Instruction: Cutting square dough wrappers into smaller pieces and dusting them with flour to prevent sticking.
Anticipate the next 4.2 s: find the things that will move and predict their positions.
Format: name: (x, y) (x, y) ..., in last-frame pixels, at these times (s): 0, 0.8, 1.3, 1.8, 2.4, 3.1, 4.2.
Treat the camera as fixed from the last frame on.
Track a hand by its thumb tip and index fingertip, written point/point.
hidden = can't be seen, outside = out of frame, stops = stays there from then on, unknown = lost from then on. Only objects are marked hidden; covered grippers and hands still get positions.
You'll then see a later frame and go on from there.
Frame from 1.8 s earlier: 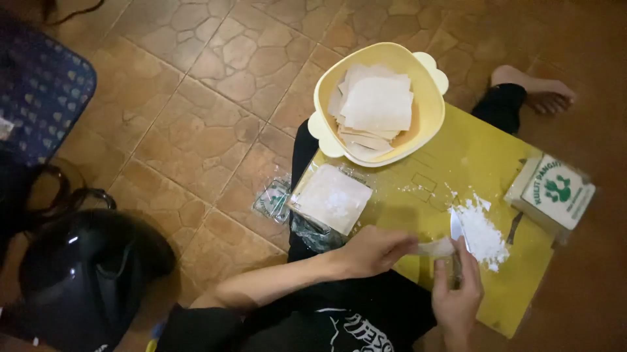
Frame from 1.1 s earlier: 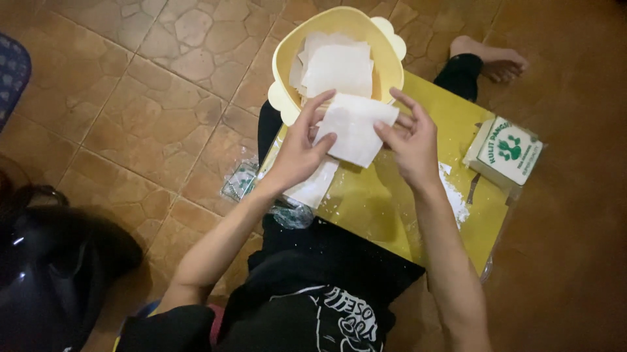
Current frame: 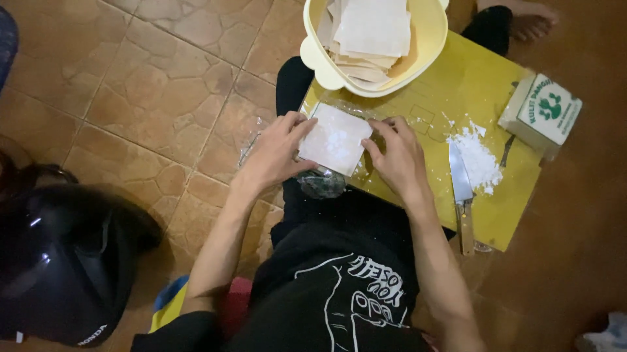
square dough wrapper: (335, 139) (336, 140) (339, 146) (376, 137) (427, 168) (421, 165) (425, 172)
kitchen knife with wooden handle: (463, 198) (463, 198) (463, 198) (463, 198) (463, 198) (478, 201) (438, 205)
left hand: (313, 165)/(317, 122) (317, 155)/(311, 154) (333, 138)/(327, 140) (334, 132)/(328, 121) (400, 163)/(414, 126) (404, 204)/(413, 180) (408, 210)/(415, 189)
right hand: (364, 141)/(369, 124) (365, 138)/(369, 123) (344, 160)/(345, 152) (400, 132)/(400, 132) (453, 203)/(457, 195) (471, 220)/(482, 200) (433, 225)/(434, 204)

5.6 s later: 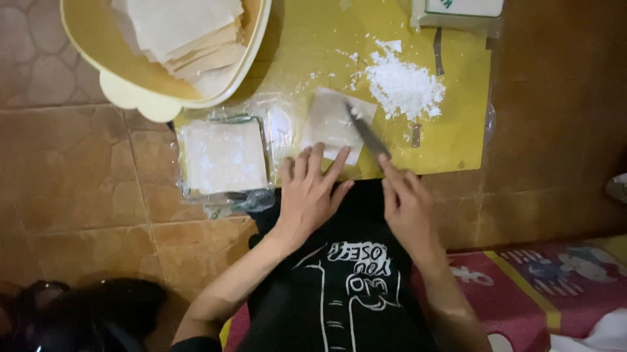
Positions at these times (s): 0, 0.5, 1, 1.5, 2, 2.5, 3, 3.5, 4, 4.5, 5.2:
kitchen knife with wooden handle: (381, 154) (369, 153) (384, 136) (400, 133) (422, 157) (375, 175) (389, 155) (397, 152) (379, 162) (371, 165) (387, 148)
left hand: (352, 182)/(347, 148) (345, 175)/(336, 150) (345, 178)/(337, 151) (346, 178)/(340, 147) (352, 181)/(352, 147) (344, 180)/(332, 152) (346, 182)/(336, 147) (346, 181)/(337, 147) (341, 178)/(340, 145) (334, 181)/(330, 156) (333, 183)/(330, 158)
right hand: (385, 181)/(379, 156) (373, 185)/(362, 162) (384, 172)/(375, 147) (393, 170)/(387, 144) (413, 186)/(410, 161) (370, 201)/(362, 178) (384, 184)/(379, 159) (390, 180)/(384, 155) (379, 193)/(372, 164) (372, 193)/(361, 170) (386, 179)/(379, 153)

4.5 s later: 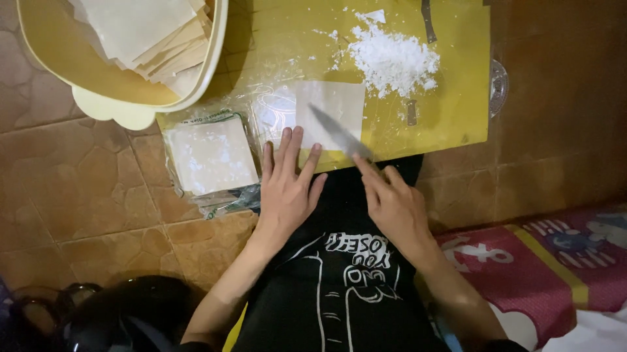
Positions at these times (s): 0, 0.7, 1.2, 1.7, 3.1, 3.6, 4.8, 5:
kitchen knife with wooden handle: (360, 153) (375, 134) (388, 130) (357, 147) (368, 153) (373, 148) (371, 156) (370, 154)
right hand: (367, 181)/(353, 157) (381, 165)/(370, 138) (392, 159)/(382, 132) (364, 176)/(352, 152) (374, 183)/(364, 155) (379, 177)/(368, 151) (375, 179)/(367, 153) (373, 181)/(364, 153)

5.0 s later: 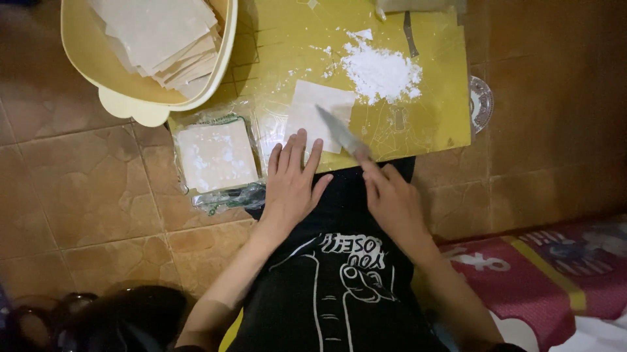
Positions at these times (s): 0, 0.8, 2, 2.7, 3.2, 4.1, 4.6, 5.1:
kitchen knife with wooden handle: (362, 153) (393, 133) (377, 148) (360, 143) (372, 136) (359, 139) (381, 129) (356, 160)
left hand: (332, 175)/(321, 141) (331, 173)/(322, 147) (314, 160)/(313, 142) (323, 172)/(316, 150) (323, 173)/(317, 151) (328, 175)/(322, 149) (333, 177)/(322, 149) (329, 165)/(320, 139)
right hand: (366, 178)/(356, 152) (395, 162)/(390, 137) (384, 176)/(376, 152) (364, 169)/(357, 144) (375, 161)/(366, 137) (365, 166)/(356, 142) (384, 156)/(378, 131) (365, 186)/(354, 165)

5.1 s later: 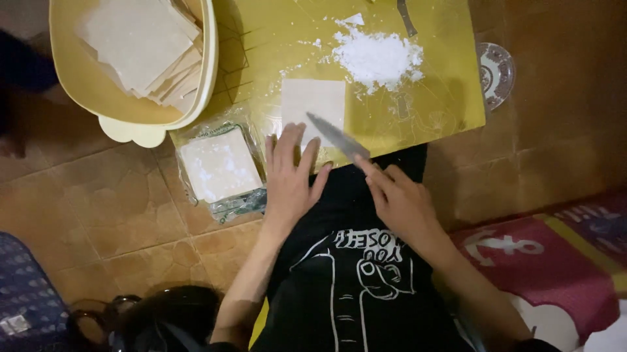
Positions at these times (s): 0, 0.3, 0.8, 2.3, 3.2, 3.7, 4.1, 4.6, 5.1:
square dough wrapper: (312, 111) (311, 110) (311, 111) (311, 110) (309, 108) (308, 106) (308, 109) (301, 113) (288, 136)
kitchen knife with wooden handle: (359, 154) (358, 154) (367, 145) (372, 120) (360, 151) (376, 139) (392, 123) (395, 113) (395, 112)
left hand: (331, 162)/(318, 137) (330, 162)/(318, 141) (331, 165)/(319, 142) (338, 159)/(325, 131) (333, 153)/(307, 125) (335, 156)/(306, 124) (320, 150)/(307, 130) (294, 137)/(298, 134) (232, 127)/(243, 114)
right hand: (370, 180)/(357, 159) (366, 176)/(353, 157) (375, 169)/(360, 147) (378, 141)/(361, 119) (370, 175)/(354, 155) (379, 166)/(366, 142) (390, 148)/(380, 125) (389, 134)/(378, 112) (294, 128)/(293, 100)

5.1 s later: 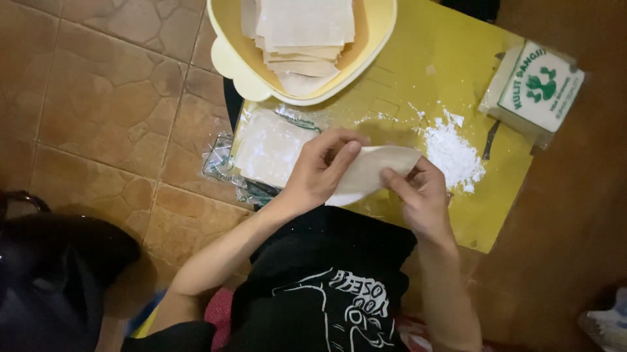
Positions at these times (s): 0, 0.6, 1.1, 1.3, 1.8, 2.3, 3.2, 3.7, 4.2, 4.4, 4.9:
square dough wrapper: (370, 173) (315, 28) (309, 23) stops
square dough wrapper: (272, 147) (272, 147) (272, 147) (272, 147) (272, 147) (276, 148) (328, 161) (385, 165) (377, 163) (381, 165) (381, 167)
kitchen knife with wooden handle: (436, 203) (437, 201) (437, 201) (437, 201) (437, 201) (437, 201) (437, 201) (437, 201) (439, 200) (408, 196) (394, 200)
left hand: (357, 144)/(369, 138) (298, 8)/outside unknown
right hand: (383, 172)/(394, 149) (335, 6)/outside (332, 39)/(334, 33) (313, 150)/(318, 123) (302, 160)/(310, 133) (301, 140)/(300, 136) (355, 148)/(358, 142) (435, 155)/(431, 135) (444, 227)/(451, 205) (413, 233)/(414, 207) (397, 229)/(397, 205)

